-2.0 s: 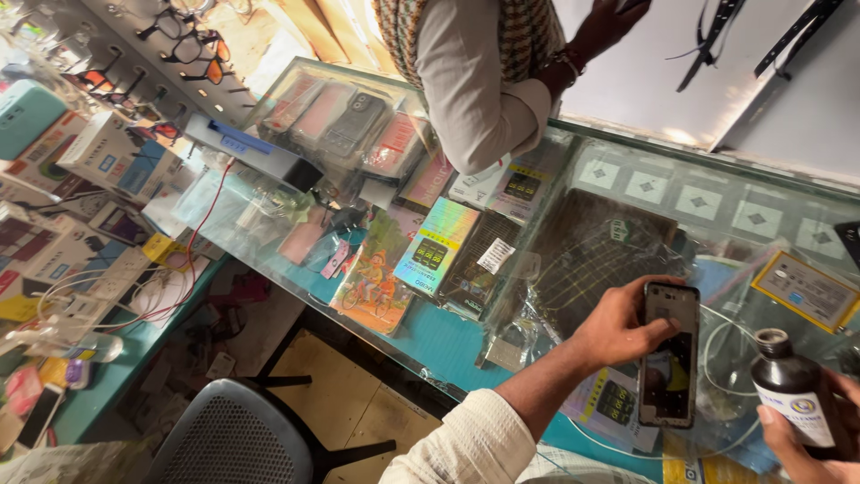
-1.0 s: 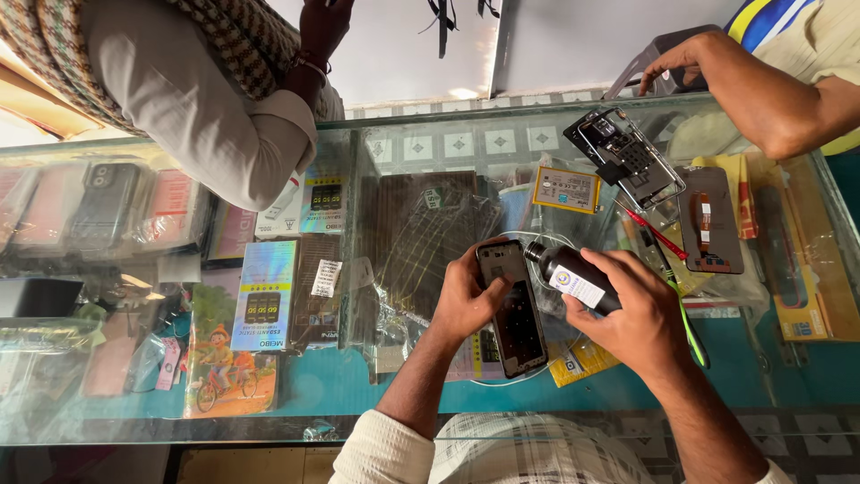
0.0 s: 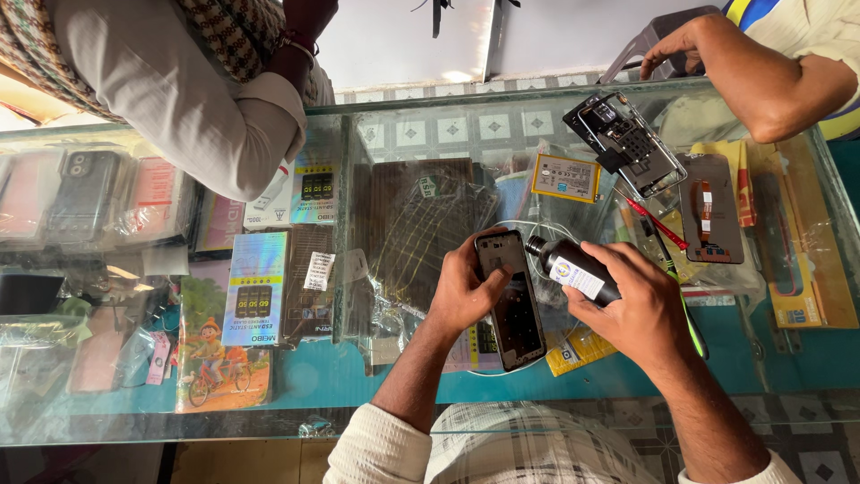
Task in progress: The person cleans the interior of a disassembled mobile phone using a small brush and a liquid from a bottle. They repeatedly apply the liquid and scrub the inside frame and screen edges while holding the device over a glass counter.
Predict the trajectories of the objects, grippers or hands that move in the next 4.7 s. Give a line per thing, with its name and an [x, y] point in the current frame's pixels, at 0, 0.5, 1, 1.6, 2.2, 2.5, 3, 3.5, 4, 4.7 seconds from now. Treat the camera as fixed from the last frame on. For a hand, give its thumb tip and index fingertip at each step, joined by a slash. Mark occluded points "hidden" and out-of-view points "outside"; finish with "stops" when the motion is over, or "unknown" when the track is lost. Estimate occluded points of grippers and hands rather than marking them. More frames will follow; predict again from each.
dark bottle with white label: [578, 272] [586, 303] [604, 360] [613, 396] [603, 405] [616, 396] [605, 375] [602, 363] [595, 342] [846, 272]
right hand: [569, 292]/[588, 244] [577, 323]/[595, 274] [594, 381]/[610, 329] [601, 416]/[616, 365] [593, 430]/[608, 374] [604, 419]/[623, 365] [594, 396]/[613, 345] [590, 386]/[610, 335] [584, 362]/[606, 315] [811, 279]/outside

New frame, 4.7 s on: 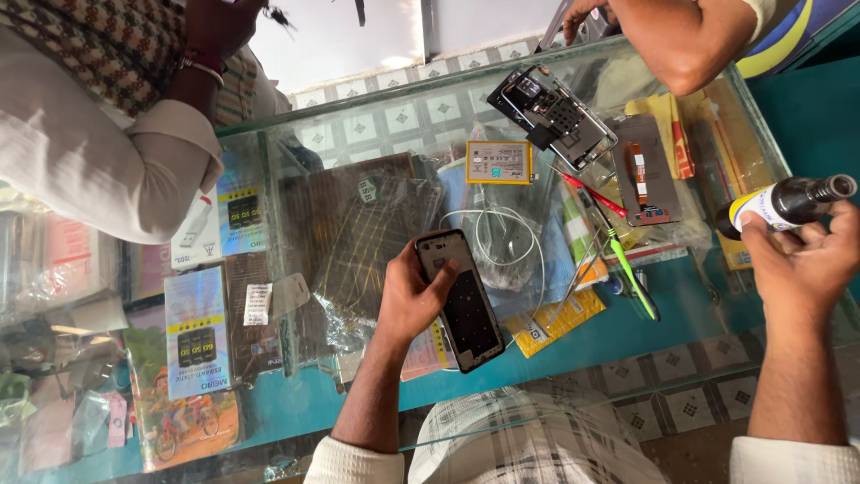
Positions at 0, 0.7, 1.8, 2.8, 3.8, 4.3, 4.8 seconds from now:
dark bottle with white label: [777, 207] [758, 214] stops
green and black toothbrush: [622, 258] hidden [533, 299] [537, 323] [524, 287] [529, 292] [497, 296]
right hand: [748, 218]/[814, 193] [561, 272]/[551, 226] [533, 313]/[496, 268] [532, 337]/[499, 284] [510, 301]/[483, 251] [514, 314]/[483, 265] [498, 296]/[462, 252]

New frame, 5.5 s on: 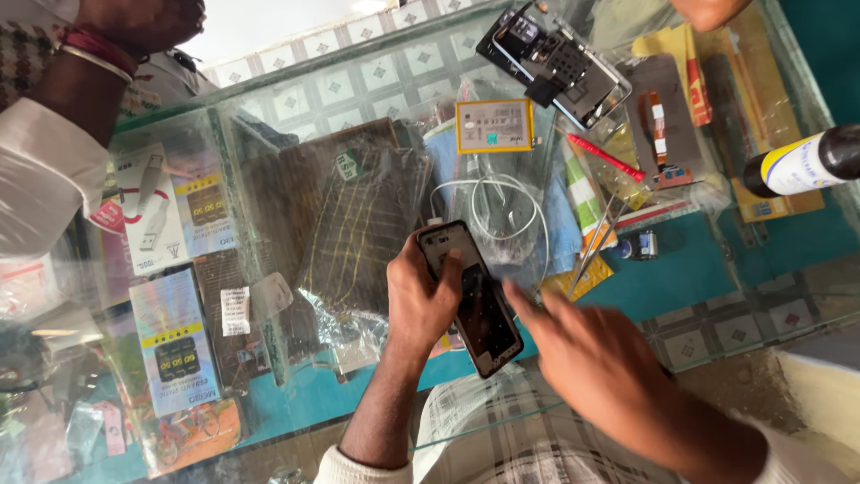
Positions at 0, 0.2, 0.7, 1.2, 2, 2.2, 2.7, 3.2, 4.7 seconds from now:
black phone frame: [469, 298] [466, 300] [463, 302] [450, 286] [442, 313] [446, 328] [438, 326] [456, 337] [447, 336]
green and black toothbrush: [571, 324] [531, 273] [530, 276] [597, 337] [549, 318] [560, 344] [545, 315] [532, 288] [564, 353]
left hand: [451, 253]/[444, 232] [448, 254]/[442, 234] [446, 255]/[441, 235] [428, 254]/[407, 226] [454, 296]/[410, 263] [465, 309]/[421, 289] [459, 308]/[411, 289] [474, 323]/[429, 293] [468, 318]/[415, 297]
right hand: [545, 324]/[501, 266] [521, 292]/[488, 243] [519, 288]/[484, 238] [600, 364]/[572, 302] [544, 344]/[514, 280] [553, 357]/[519, 289] [544, 339]/[518, 279] [514, 299]/[521, 276] [563, 376]/[537, 302]

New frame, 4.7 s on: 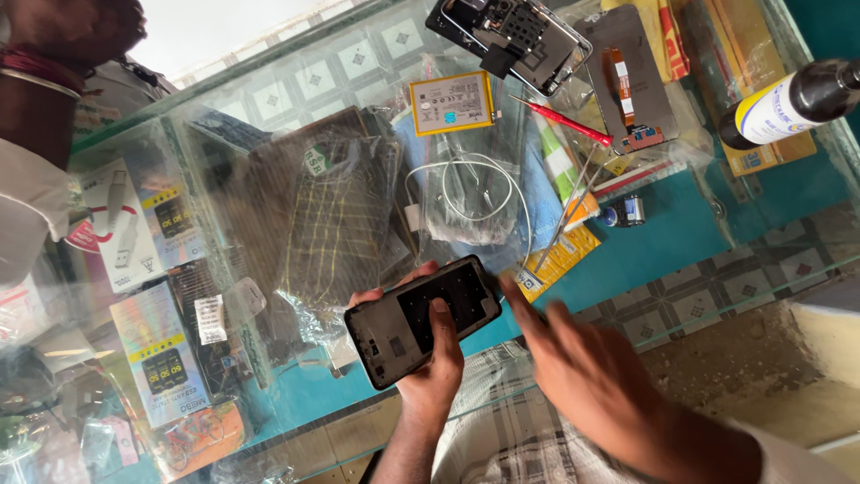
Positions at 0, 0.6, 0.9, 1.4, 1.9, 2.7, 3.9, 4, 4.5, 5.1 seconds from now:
black phone frame: [423, 323] [421, 323] [423, 324] [419, 328] [442, 362] [466, 294] [452, 279] [451, 280] [449, 280] [432, 257]
green and black toothbrush: [548, 328] [553, 356] [543, 323] [603, 264] [569, 275] [488, 180] [496, 249] [503, 243] [499, 253] [520, 313]
left hand: [444, 303]/[387, 286] [446, 303]/[390, 287] [445, 305]/[388, 288] [445, 323]/[359, 300] [471, 387]/[365, 344] [435, 240]/[440, 226] [429, 232]/[422, 242] [427, 231]/[422, 241] [423, 231]/[423, 235] [401, 220]/[400, 220]
right hand: [551, 351]/[516, 279] [552, 365]/[517, 293] [551, 349]/[511, 282] [576, 281]/[587, 221] [555, 299]/[530, 277] [488, 191]/[457, 174] [494, 263]/[453, 210] [504, 265]/[461, 208] [509, 276]/[472, 217] [550, 384]/[501, 322]

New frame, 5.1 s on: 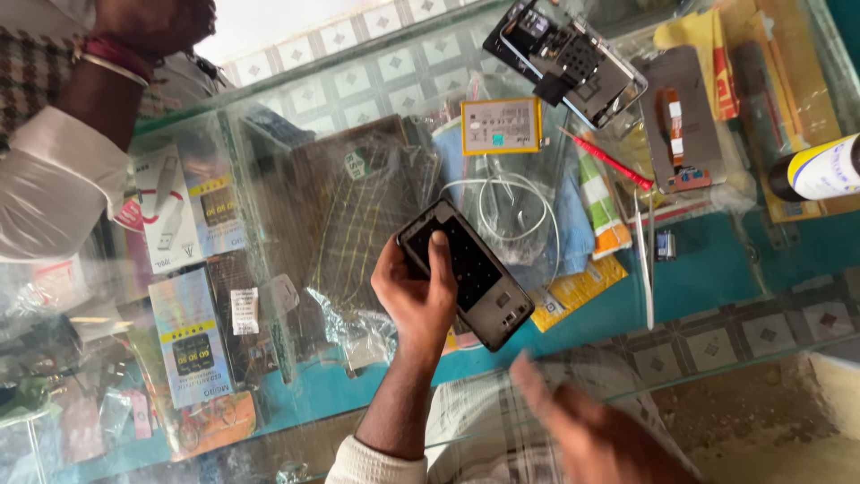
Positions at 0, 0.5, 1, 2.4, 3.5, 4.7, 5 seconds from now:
black phone frame: [465, 274] [470, 276] [478, 292] [485, 295] [499, 335] [477, 347] [470, 337]
green and black toothbrush: [546, 339] [560, 396] [627, 347] [550, 260] [595, 238] [564, 228] [564, 228]
left hand: [439, 234]/[437, 234] [444, 236]/[441, 231] [472, 240]/[472, 226] [475, 242]/[469, 245] [496, 289]/[501, 270] [492, 288]/[485, 288] [486, 283]/[486, 284]
right hand: [569, 413]/[525, 346] [549, 428]/[512, 366] [635, 338]/[612, 283] [538, 271]/[511, 213] [580, 261]/[568, 203] [638, 213]/[649, 199] [629, 220]/[650, 202]

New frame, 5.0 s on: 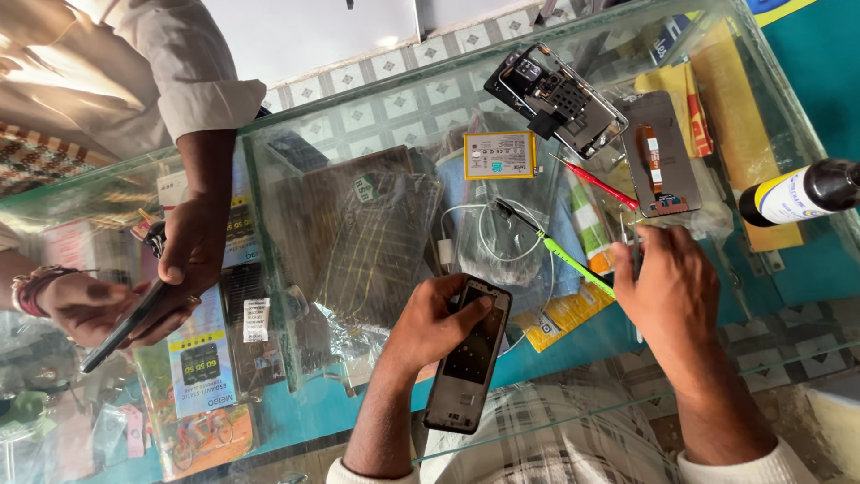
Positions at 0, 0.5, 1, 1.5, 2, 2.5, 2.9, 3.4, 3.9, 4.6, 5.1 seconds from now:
black phone frame: [469, 354] [469, 353] [469, 352] [470, 355] [473, 365] [471, 369] stops
metal tweezers: [632, 266] [608, 293] [603, 286] [584, 292] [534, 305] [523, 298] [523, 299] [521, 300] hidden hidden [527, 298]
left hand: [485, 302]/[485, 303] [483, 304]/[484, 302] [484, 302]/[484, 299] [487, 306]/[485, 304] [487, 307]/[482, 310] [491, 306]/[482, 315] stops
right hand: [617, 245]/[636, 229] [583, 277]/[580, 262] [574, 280]/[573, 268] [564, 292]/[550, 268] [525, 311]/[519, 297] [516, 309]/[507, 292] [519, 310]/[510, 295] [509, 308]/[500, 291] [507, 311]/[494, 290] [504, 314]/[491, 290] [514, 315]/[501, 298]

